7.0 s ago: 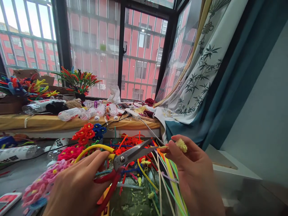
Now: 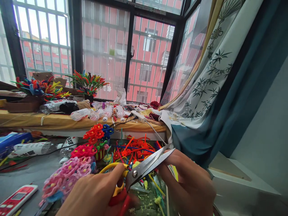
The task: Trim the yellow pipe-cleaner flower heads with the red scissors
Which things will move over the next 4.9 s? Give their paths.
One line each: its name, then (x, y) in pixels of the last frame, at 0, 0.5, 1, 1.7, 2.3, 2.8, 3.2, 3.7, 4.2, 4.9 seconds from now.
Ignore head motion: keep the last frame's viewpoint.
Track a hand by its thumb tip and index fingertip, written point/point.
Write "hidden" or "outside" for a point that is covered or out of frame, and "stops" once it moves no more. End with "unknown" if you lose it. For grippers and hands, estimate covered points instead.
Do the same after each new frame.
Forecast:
scissors with red and yellow handles: hidden (131, 168) (127, 163) (121, 156) (108, 153) (112, 156) (122, 159) (132, 168) (133, 172) (134, 170)
yellow pipe-cleaner flower head with stem: hidden (153, 160) (145, 193) (139, 196) (148, 161) (149, 151) (158, 144) (187, 140) stops
right hand: (159, 162)/(154, 168) (158, 158)/(156, 163) (145, 163)/(148, 171) (133, 169)/(134, 179) (139, 163)/(142, 160) (144, 155)/(144, 157) (153, 148)/(151, 152) (182, 143)/(177, 143) stops

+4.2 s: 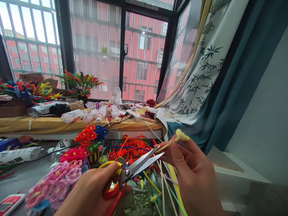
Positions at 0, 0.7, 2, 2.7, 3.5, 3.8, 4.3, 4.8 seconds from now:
scissors with red and yellow handles: (126, 174) (126, 172) (127, 171) (128, 173) (124, 167) (126, 167) (128, 170) (129, 174)
left hand: (126, 186)/(113, 192) (126, 179)/(115, 189) (125, 180)/(116, 187) (124, 181)/(113, 193) (115, 182)/(117, 174) (120, 179)/(116, 173) (123, 184)/(114, 189) (126, 193)/(120, 190)

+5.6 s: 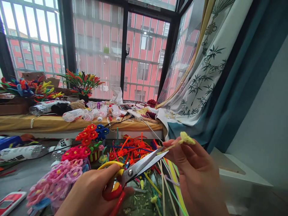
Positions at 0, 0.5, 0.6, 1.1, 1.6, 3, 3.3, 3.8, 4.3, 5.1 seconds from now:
scissors with red and yellow handles: (129, 174) (129, 174) (129, 174) (129, 174) (129, 174) (114, 157) (112, 156) (116, 157) (127, 165) (129, 168)
yellow pipe-cleaner flower head with stem: (182, 141) (183, 141) (183, 141) (183, 141) (183, 138) (145, 146) (147, 149) (154, 143) (182, 134) (185, 135)
left hand: (129, 188)/(112, 196) (129, 184)/(112, 195) (128, 184)/(112, 195) (129, 183)/(114, 193) (128, 186)/(111, 198) (129, 157)/(123, 178) (128, 157)/(126, 170) (127, 158)/(122, 165) (132, 173)/(114, 182) (131, 177)/(118, 182)
right hand: (174, 142)/(173, 143) (175, 142)/(173, 143) (174, 142)/(173, 142) (175, 142)/(173, 143) (176, 142)/(172, 142) (139, 151)/(138, 152) (133, 156)/(134, 158) (140, 151)/(140, 157) (167, 141)/(166, 145) (167, 143)/(167, 148)

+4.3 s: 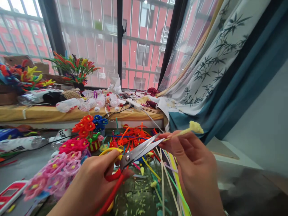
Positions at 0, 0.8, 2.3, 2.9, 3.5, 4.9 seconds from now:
scissors with red and yellow handles: (126, 160) (129, 161) (129, 162) (132, 163) (128, 158) (130, 163)
yellow pipe-cleaner flower head with stem: (190, 129) (194, 131) (190, 130) (183, 127) (178, 127) (189, 127)
left hand: (131, 168)/(113, 177) (131, 171)/(117, 177) (128, 168)/(113, 180) (133, 172)/(116, 181) (129, 170)/(124, 170) (134, 172)/(119, 182)
right hand: (172, 137)/(169, 141) (172, 139)/(171, 144) (170, 139)/(170, 145) (168, 138)/(167, 142) (165, 137)/(163, 143) (171, 137)/(171, 143)

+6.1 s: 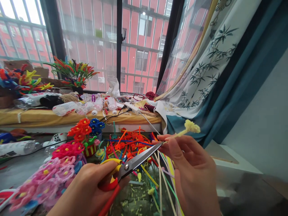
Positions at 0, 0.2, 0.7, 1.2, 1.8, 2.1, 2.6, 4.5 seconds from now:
scissors with red and yellow handles: (125, 169) (119, 160) (113, 161) (111, 159) (118, 167) (121, 167) stops
yellow pipe-cleaner flower head with stem: (187, 130) (189, 129) (185, 132) (157, 138) (184, 135) (187, 136) (187, 137) (184, 136)
left hand: (125, 177)/(112, 189) (121, 170)/(112, 175) (125, 165)/(117, 172) (125, 164)/(120, 175) (120, 174)/(110, 176) (119, 175)/(110, 180) (120, 176)/(111, 180) (116, 178)/(110, 184)
right hand: (169, 139)/(168, 144) (172, 137)/(171, 142) (166, 141)/(168, 147) (142, 151)/(143, 153) (162, 144)/(164, 143) (164, 145)/(167, 144) (163, 146)/(166, 144) (166, 143)/(166, 146)

